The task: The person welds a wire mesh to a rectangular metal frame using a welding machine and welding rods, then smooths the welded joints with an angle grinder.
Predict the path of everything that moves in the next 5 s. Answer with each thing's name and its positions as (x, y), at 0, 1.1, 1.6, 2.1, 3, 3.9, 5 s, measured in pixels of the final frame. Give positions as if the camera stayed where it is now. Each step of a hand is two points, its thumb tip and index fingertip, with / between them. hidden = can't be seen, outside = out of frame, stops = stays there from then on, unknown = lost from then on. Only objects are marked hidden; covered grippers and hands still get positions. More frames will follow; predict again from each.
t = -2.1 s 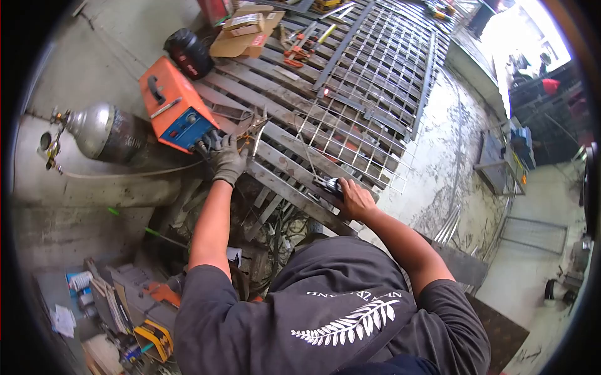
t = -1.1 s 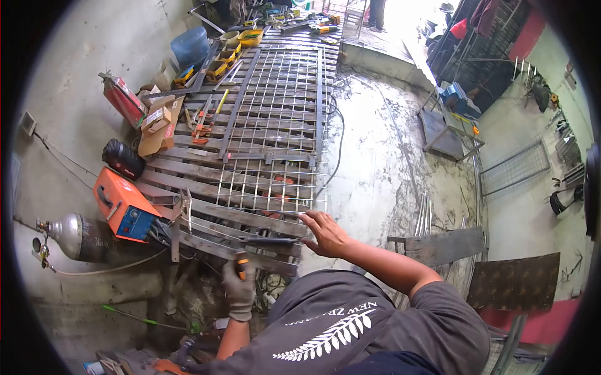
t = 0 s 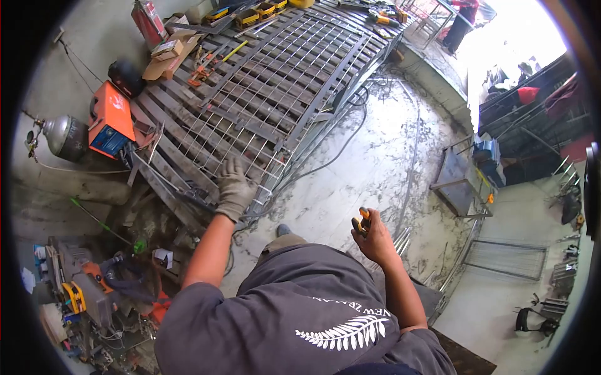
orange and black cutting pliers: (363, 219) (192, 75) (188, 79) (196, 85) (195, 82) (192, 83) (191, 87)
left hand: (258, 178)/(236, 156) (230, 147)/(215, 134) stops
right hand: (356, 232)/(368, 211) (205, 88)/(199, 66) (199, 90)/(195, 72) (209, 97)/(203, 80) (206, 95)/(201, 77) (206, 92)/(200, 75) (207, 94)/(196, 76)

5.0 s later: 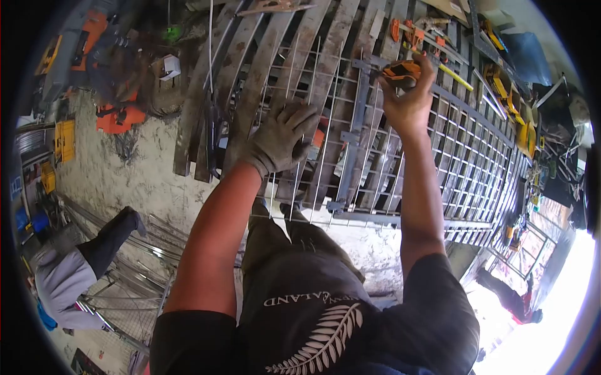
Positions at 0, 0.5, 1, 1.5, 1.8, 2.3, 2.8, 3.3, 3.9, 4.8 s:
orange and black cutting pliers: (398, 72) (402, 72) (416, 88) (382, 154) (386, 176) (377, 171) (364, 171) (367, 169) (368, 172) (350, 239)
right hand: (387, 80)/(418, 56) (384, 79)/(415, 57) (399, 91)/(446, 72) (375, 154)/(397, 141) (371, 159)/(402, 161) (367, 160)/(405, 170) (359, 166)/(384, 164) (355, 165)/(390, 163) (357, 164)/(391, 173) (341, 233)/(367, 245)

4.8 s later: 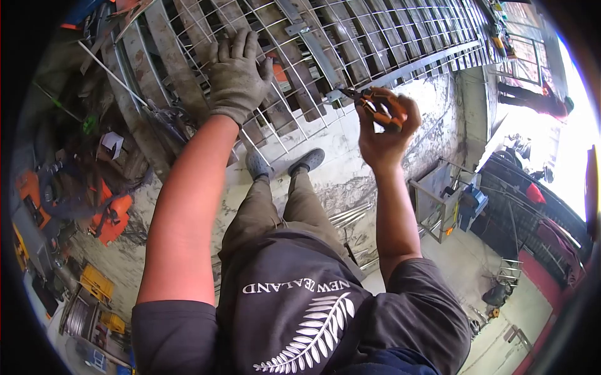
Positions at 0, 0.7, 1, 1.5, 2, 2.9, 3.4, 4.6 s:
orange and black cutting pliers: (376, 105) (387, 116) (376, 106) (385, 109) (375, 122) (396, 125) (381, 141) (515, 177)
left hand: (270, 59)/(254, 30) (268, 59)/(254, 31) (269, 56)/(256, 29) (269, 59)/(255, 32) (270, 57)/(257, 31) (269, 57)/(256, 30) (269, 57)/(255, 29) (370, 59)/(367, 31)
right hand: (362, 109)/(395, 96) (367, 109)/(400, 98) (360, 105)/(392, 93) (366, 107)/(405, 100) (360, 120)/(391, 109) (375, 119)/(416, 116) (370, 140)/(385, 118) (520, 185)/(518, 180)

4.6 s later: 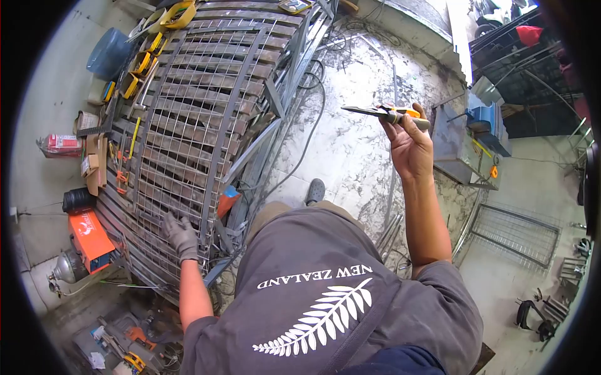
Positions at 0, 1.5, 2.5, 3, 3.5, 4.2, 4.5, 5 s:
orange and black cutting pliers: (392, 114) outside (175, 13) (176, 10) (179, 8) outside (198, 2) (206, 1)
left hand: (183, 218)/(168, 212) (199, 80)/(182, 77) (197, 82)/(179, 81) unknown
right hand: (406, 117)/(414, 104) outside (175, 20)/(167, 11) (176, 17)/(172, 6) (177, 16)/(174, 3) (193, 7)/outside (201, 8)/outside (208, 8)/outside

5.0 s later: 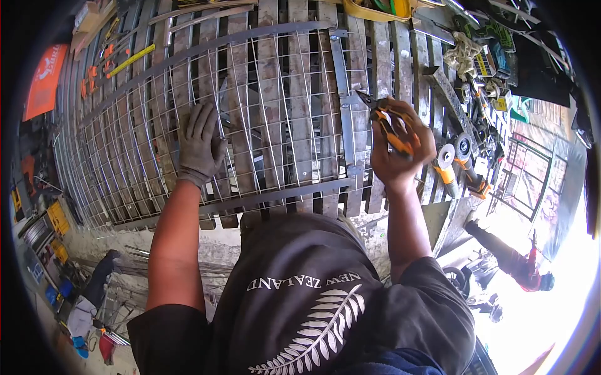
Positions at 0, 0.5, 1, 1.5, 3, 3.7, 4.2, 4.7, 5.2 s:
orange and black cutting pliers: (390, 122) (377, 123) (389, 134) (390, 216) (378, 221) (402, 131) (392, 116) (400, 127) (400, 127)
right hand: (373, 123)/(414, 116) (364, 128)/(390, 115) (380, 138)/(407, 124) (374, 211)/(403, 217) (364, 219)/(393, 226) (405, 147)/(415, 118) (401, 134)/(405, 117) (348, 255)/(366, 241) (321, 299)/(337, 288)

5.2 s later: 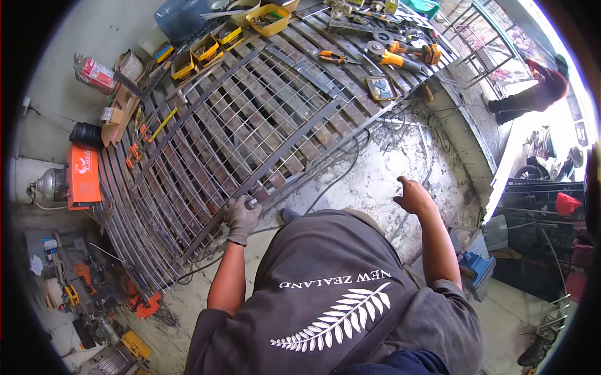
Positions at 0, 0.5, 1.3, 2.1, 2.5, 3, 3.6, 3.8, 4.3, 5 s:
rectangular metal frame with wire mesh: (224, 142) (226, 168) (183, 110) (183, 114) (183, 116) (186, 102) (209, 101) (216, 92) (262, 79) (487, 180)
left hand: (259, 207)/(247, 197) (246, 230)/(232, 244) (119, 117)/(98, 95) (118, 114)/(102, 98) (125, 107)/(101, 89) (118, 98)/(101, 94) (106, 108)/(98, 117) (106, 120)/(97, 131) (89, 104)/(80, 118) (575, 217)/(573, 200)
right hand: (395, 199)/(400, 180) (423, 220)/(427, 203) (417, 247)/(420, 233) (408, 248)/(411, 240) (398, 229)/(401, 216) (310, 136)/(307, 112) (260, 60)/(271, 73) (263, 61)/(263, 67) (339, 71)/(336, 74) (522, 244)/(521, 243)

